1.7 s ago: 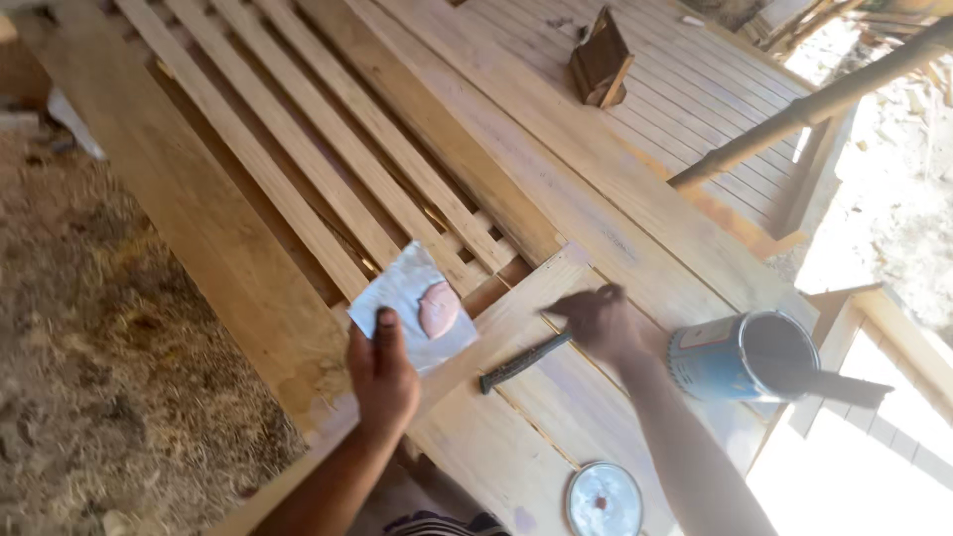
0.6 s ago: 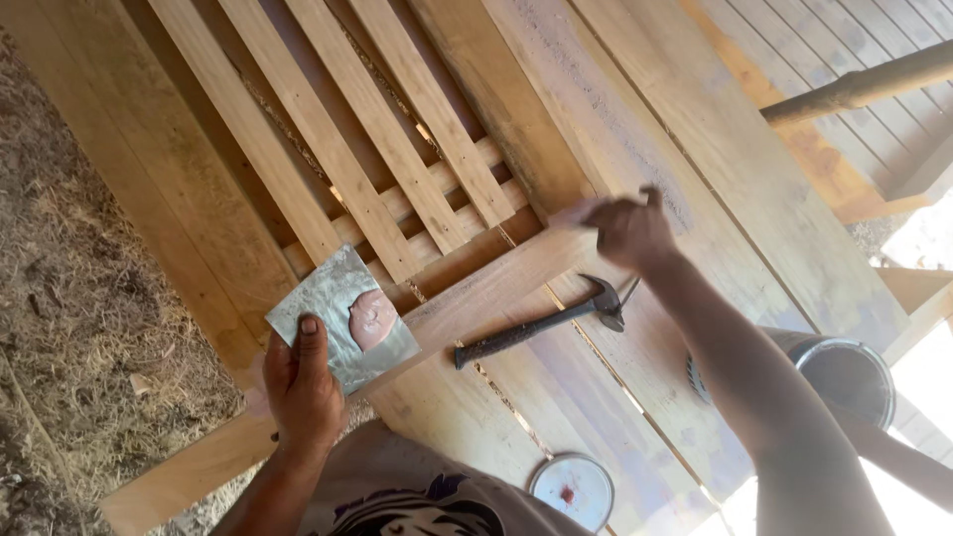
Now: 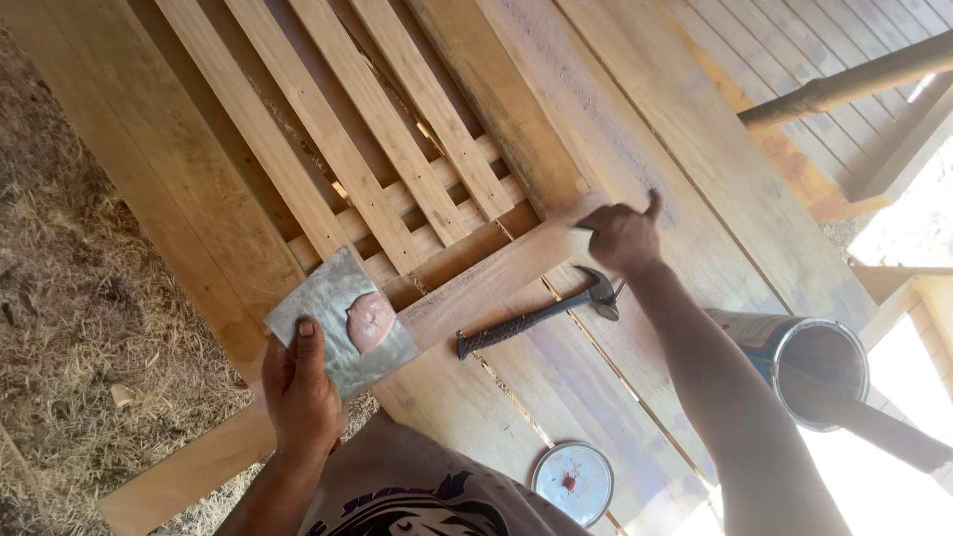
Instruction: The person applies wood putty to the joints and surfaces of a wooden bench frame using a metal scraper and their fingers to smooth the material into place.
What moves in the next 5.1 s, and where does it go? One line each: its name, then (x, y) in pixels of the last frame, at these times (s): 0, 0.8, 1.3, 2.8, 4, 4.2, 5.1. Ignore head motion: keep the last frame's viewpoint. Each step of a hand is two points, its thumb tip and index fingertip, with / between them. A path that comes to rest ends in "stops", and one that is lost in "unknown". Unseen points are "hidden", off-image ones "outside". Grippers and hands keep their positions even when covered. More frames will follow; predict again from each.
metal plate with pink putty: (341, 323) (297, 329) (317, 313) (389, 414) (354, 284) (357, 287) (486, 311)
flat metal scraper: (582, 211) (575, 180) (581, 195) outside (595, 220) (594, 184) (520, 356)
left hand: (302, 323)/(317, 308) (254, 332)/(269, 314) (271, 325)/(288, 304) (354, 429)/(375, 377) (324, 275)/(331, 256) (327, 277)/(335, 255) (447, 304)/(459, 268)
right hand: (603, 234)/(571, 225) (582, 190)/(575, 183) (588, 218)/(583, 206) outside (607, 238)/(589, 220) (614, 207)/(594, 188) (519, 388)/(506, 364)

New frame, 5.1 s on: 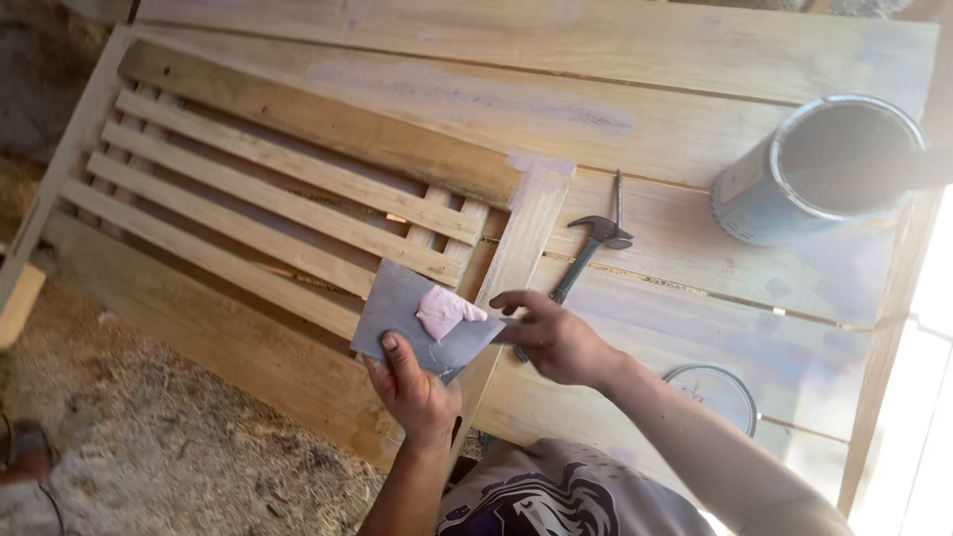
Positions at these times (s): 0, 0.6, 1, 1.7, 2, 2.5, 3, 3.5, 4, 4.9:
metal plate with pink putty: (426, 320) (441, 339) (476, 285) (391, 270) (392, 277) (393, 294) (390, 311) (382, 319) (371, 335) (370, 336)
flat metal scraper: (506, 325) (569, 304) (556, 320) (556, 191) (556, 192) (570, 196) (556, 182) (558, 161) (547, 195) (530, 211)
left hand: (390, 337)/(389, 310) (404, 347)/(402, 315) (453, 291)/(458, 271) (361, 265)/(361, 251) (360, 272)/(364, 263) (360, 291)/(361, 278) (358, 308)/(359, 296) (349, 318)/(350, 305) (338, 335)/(340, 324) (337, 337)/(341, 322)
right hand: (530, 346)/(497, 338) (565, 317)/(559, 298) (573, 340)/(546, 334) (564, 179)/(568, 180) (563, 173)/(561, 177) (578, 179)/(575, 181) (565, 141)/(561, 166) (563, 133)/(563, 147) (557, 173)/(552, 183) (539, 196)/(541, 189)

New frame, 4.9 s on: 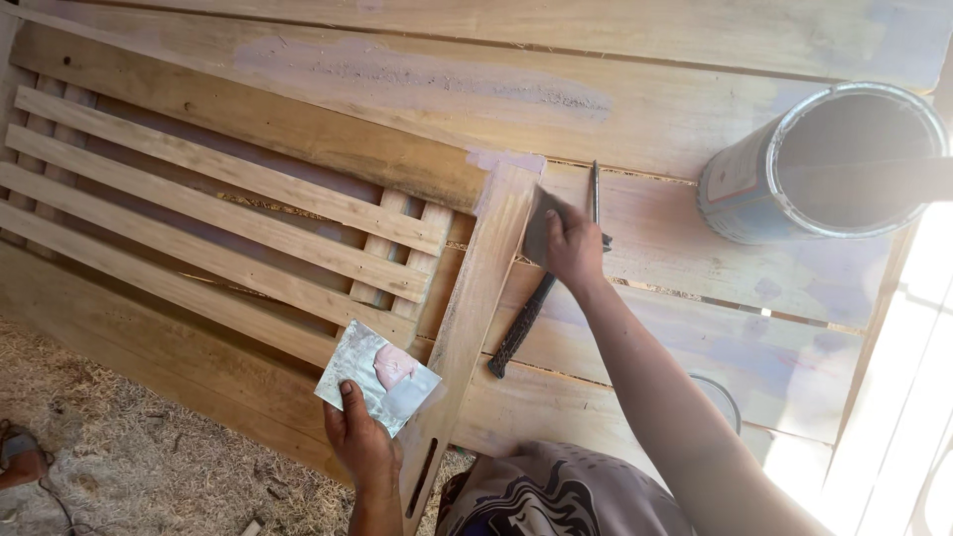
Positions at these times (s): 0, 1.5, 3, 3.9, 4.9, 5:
metal plate with pink putty: (378, 378) outside outside (381, 441) (407, 411) (409, 411)
flat metal scraper: (543, 225) outside outside (592, 156) (610, 151) (609, 151)
left hand: (344, 386)/(346, 364) outside outside (324, 436)/(317, 417) (371, 416)/(362, 400) (376, 415)/(369, 396)
right hand: (554, 209)/(555, 198) outside outside (600, 137)/(604, 138) (611, 130)/(615, 145) (613, 130)/(614, 143)

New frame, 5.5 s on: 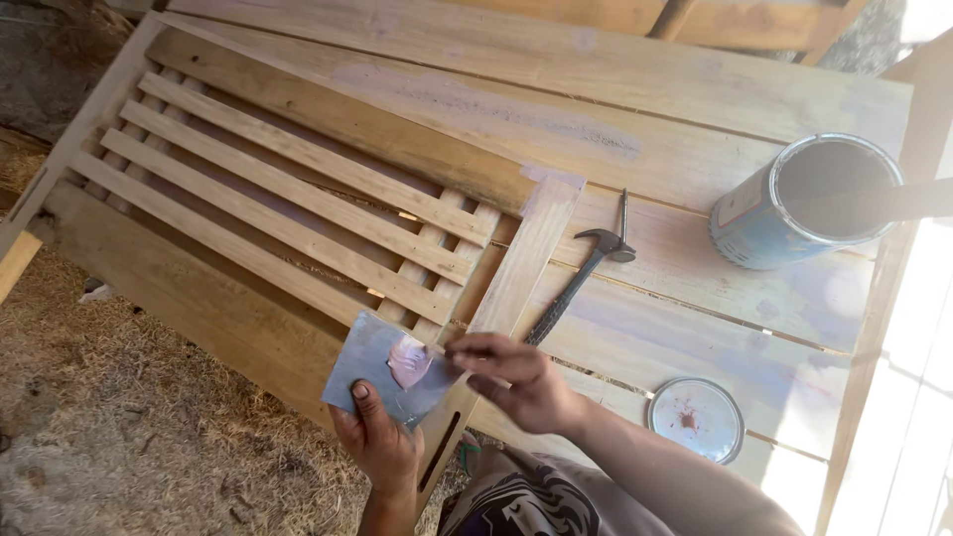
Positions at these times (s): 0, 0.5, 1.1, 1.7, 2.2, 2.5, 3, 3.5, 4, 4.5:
metal plate with pink putty: (389, 371) (305, 486) (259, 462) (271, 437) (280, 439) (272, 445) (253, 450) (188, 509) outside (256, 476)
flat metal scraper: (460, 362) outside (435, 299) (427, 238) (415, 209) (384, 221) (366, 212) (297, 443) (309, 471) (403, 272)
left hand: (359, 387)/(353, 364) (276, 506)/(278, 486) (228, 498)/(248, 485) (242, 456)/(250, 438) (257, 459)/(261, 444) (249, 470)/(256, 453) (231, 471)/(234, 456) outside/(174, 511) outside/(184, 523) (234, 500)/(240, 483)
right hand: (473, 385)/(454, 370) outside (449, 298)/(433, 293) (439, 241)/(428, 237) (417, 210)/(415, 210) (393, 230)/(389, 223) (360, 206)/(353, 206) (327, 429)/(295, 448) (342, 454)/(299, 495) (417, 273)/(400, 271)

